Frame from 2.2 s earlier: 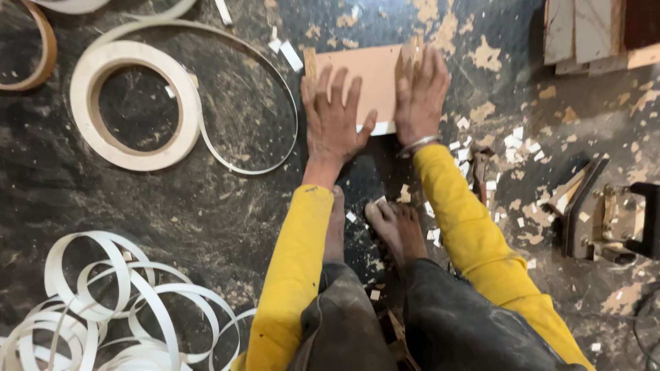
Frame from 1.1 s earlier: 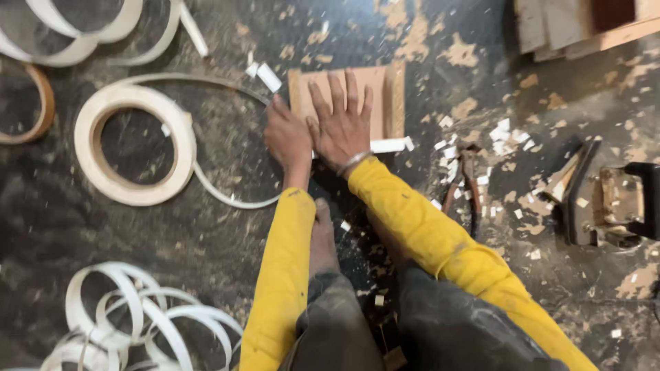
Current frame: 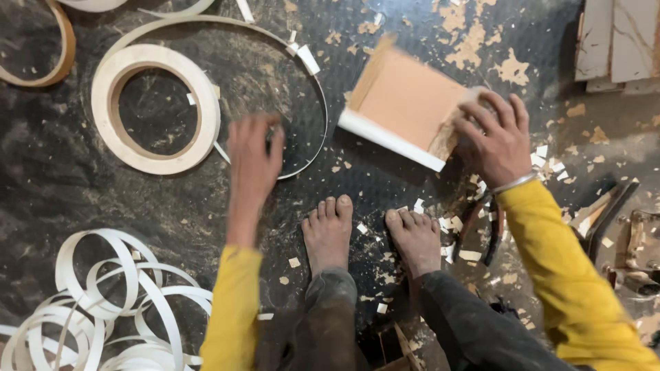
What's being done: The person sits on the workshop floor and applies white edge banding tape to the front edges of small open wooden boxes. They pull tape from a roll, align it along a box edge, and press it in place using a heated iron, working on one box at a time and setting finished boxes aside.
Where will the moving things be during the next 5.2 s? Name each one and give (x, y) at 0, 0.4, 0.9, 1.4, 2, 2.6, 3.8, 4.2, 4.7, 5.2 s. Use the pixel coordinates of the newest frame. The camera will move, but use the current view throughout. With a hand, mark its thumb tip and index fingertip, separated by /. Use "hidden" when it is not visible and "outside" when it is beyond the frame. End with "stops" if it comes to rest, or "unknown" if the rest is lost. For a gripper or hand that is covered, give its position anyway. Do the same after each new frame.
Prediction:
small open wooden box: (408, 107) (400, 117) (389, 69) stops
white edge banding strip: (263, 32) (265, 77) (281, 129) (275, 121) (290, 122) (243, 86) (212, 63) (195, 54) (187, 49) (177, 47)
electric iron with black handle: (631, 239) (631, 239) (631, 239) (631, 239) (631, 239) (631, 239) (622, 243) (566, 226) (441, 157) (416, 142)
left hand: (279, 133)/(275, 121) (259, 171)/(255, 167) (357, 172)/(359, 165) (401, 196)/(409, 175) (407, 190)/(409, 172) (404, 159)/(402, 148) (380, 137)/(379, 133) (381, 135)/(381, 130) (384, 136)/(383, 128) (357, 137)/(355, 122)
right hand: (464, 143)/(455, 121) (406, 180)/(403, 164) (396, 194)/(403, 170) (419, 196)/(416, 174) (431, 190)/(434, 171) (428, 160)/(430, 142) (389, 228)/(384, 209) (390, 227)/(384, 207) (439, 136)/(461, 136) (410, 119)/(435, 117)

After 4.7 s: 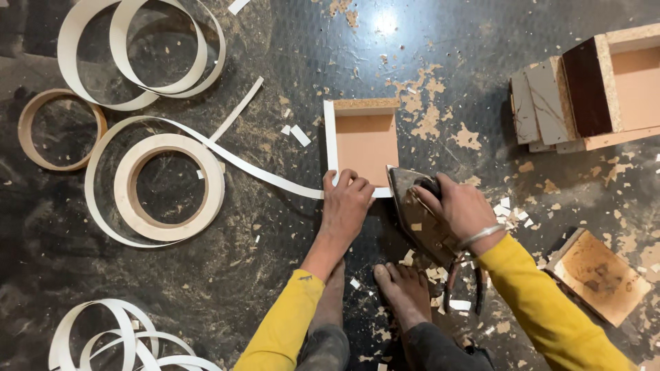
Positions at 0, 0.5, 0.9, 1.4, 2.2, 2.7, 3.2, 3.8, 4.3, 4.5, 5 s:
white edge banding strip: (206, 142) (192, 142) (189, 142) (178, 152) (185, 155) (188, 157) (195, 160) (196, 160) (210, 163) (200, 159) (189, 175)
electric iron with black handle: (425, 214) (399, 202) (378, 197) (374, 196) (404, 193) (379, 190) (409, 195) (593, 277) (620, 287) stops
left hand: (372, 199)/(370, 192) (348, 201)/(345, 189) (336, 199)/(338, 189) (326, 191)/(322, 192) (326, 193)/(322, 192) (314, 196)/(317, 188) (314, 194)/(314, 189) (342, 193)/(330, 191) (340, 196)/(327, 195) (338, 195)/(326, 191) (349, 193)/(334, 194)
right hand: (420, 196)/(439, 195) (391, 183)/(413, 180) (363, 179)/(389, 181) (356, 178)/(384, 177) (390, 176)/(415, 173) (345, 200)/(365, 183) (383, 219)/(387, 185) (398, 287)/(392, 270) (356, 232)/(355, 188) (337, 213)/(337, 161) (397, 190)/(413, 148)

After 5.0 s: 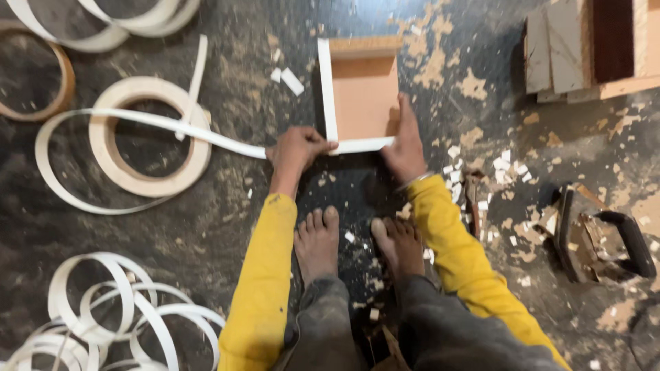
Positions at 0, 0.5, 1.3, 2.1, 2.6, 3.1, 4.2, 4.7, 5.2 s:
small open wooden box: (361, 95) (362, 91) (362, 91) (362, 91) (362, 91) (356, 89) (365, 100) (371, 146) (361, 144)
white edge banding strip: (160, 122) (144, 113) (156, 143) (133, 129) (143, 125) stops
electric iron with black handle: (600, 237) (600, 237) (600, 237) (600, 237) (600, 237) (600, 237) (600, 237) (576, 241) (433, 135)
left hand: (338, 146)/(321, 148) (336, 146)/(324, 145) (344, 139)/(333, 137) (324, 143)/(320, 146) (302, 129)/(294, 123) (340, 89)/(306, 76) (338, 125)/(346, 111) (388, 195)/(383, 176) (389, 197)/(381, 174)
right hand: (388, 144)/(405, 99) (394, 132)/(397, 109) (345, 135)/(349, 130) (331, 145)/(346, 137) (335, 142)/(346, 135) (358, 108)/(370, 109) (398, 190)/(395, 173) (585, 226)/(609, 224) (437, 109)/(464, 107)

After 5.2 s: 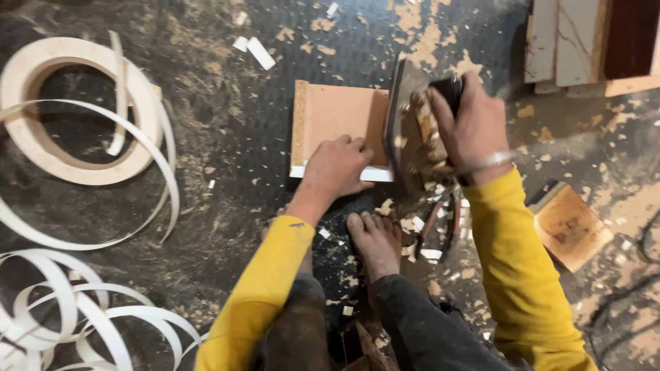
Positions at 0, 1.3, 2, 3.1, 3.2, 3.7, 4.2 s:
small open wooden box: (341, 128) (347, 126) (320, 96) (293, 91) (294, 90) (307, 99) (309, 98)
electric iron with black handle: (421, 126) (422, 139) (568, 239) stops
left hand: (369, 186)/(362, 161) (371, 182)/(360, 159) (299, 135)/(301, 132) (288, 90)/(237, 75) (291, 91)/(237, 75) (279, 102)/(251, 82) (281, 101)/(255, 82)
right hand: (428, 94)/(456, 93) (430, 115)/(461, 111) (365, 238)/(360, 222) (317, 110)/(324, 85) (321, 111)/(327, 89) (381, 118)/(370, 116) (365, 152)/(368, 154)

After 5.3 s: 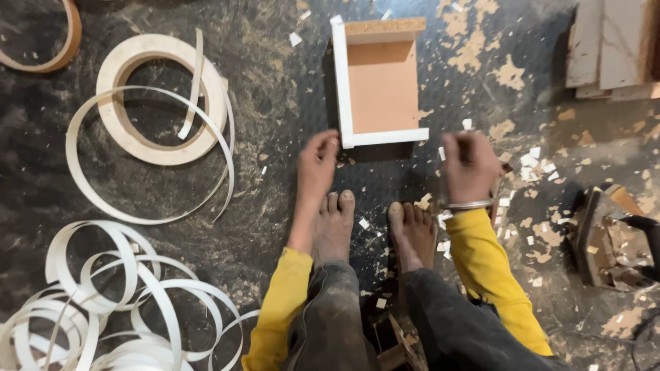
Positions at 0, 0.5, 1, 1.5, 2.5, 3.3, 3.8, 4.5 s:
small open wooden box: (379, 82) (400, 115) (398, 125) (391, 135) (392, 141) stops
left hand: (332, 139)/(333, 130) (333, 140)/(329, 133) (323, 134)/(319, 122) (322, 124)/(318, 111) (326, 120)/(320, 103) (328, 117)/(323, 104) (329, 115)/(330, 114) (307, 118)/(308, 116)
right hand: (448, 138)/(456, 140) (353, 159)/(348, 132) (344, 160)/(335, 131) (340, 161)/(335, 134) (335, 119)/(340, 113) (335, 115)/(337, 111) (336, 116)/(338, 113) (341, 119)/(343, 115)

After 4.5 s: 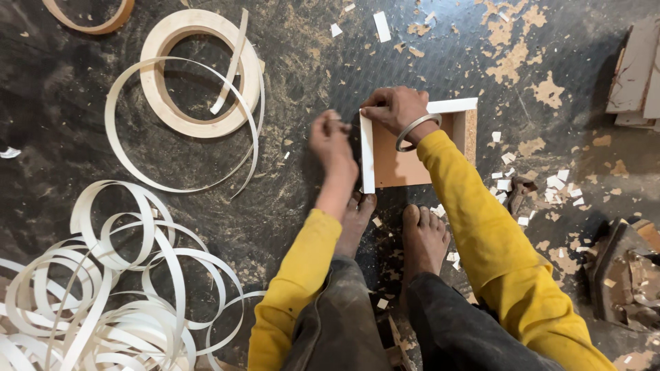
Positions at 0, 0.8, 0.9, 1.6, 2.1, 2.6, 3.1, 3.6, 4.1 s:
small open wooden box: (417, 146) (417, 147) (417, 147) (417, 147) (417, 147) (417, 147) (417, 147) (408, 112) (427, 98)
white edge banding strip: (117, 85) (117, 85) (117, 85) (117, 85) (117, 85) (117, 85) (117, 85) (117, 85) (108, 101)
low wooden stool: (394, 345) (394, 345) (394, 345) outside outside hidden hidden hidden hidden
left hand: (333, 112)/(335, 110) (357, 214)/(368, 195) (359, 215)/(369, 198) (355, 208)/(366, 189) (348, 207)/(361, 189) (348, 198)/(357, 181) (348, 159)/(335, 141) (354, 91)/(350, 67) (274, 123)/(253, 103)
right hand: (367, 117)/(370, 113) (416, 225)/(419, 211) (415, 223)/(418, 211) outside/(389, 362) outside/(387, 327) (399, 219)/(395, 202) (394, 225)/(389, 211) (408, 156)/(430, 134) (426, 145)/(417, 133)

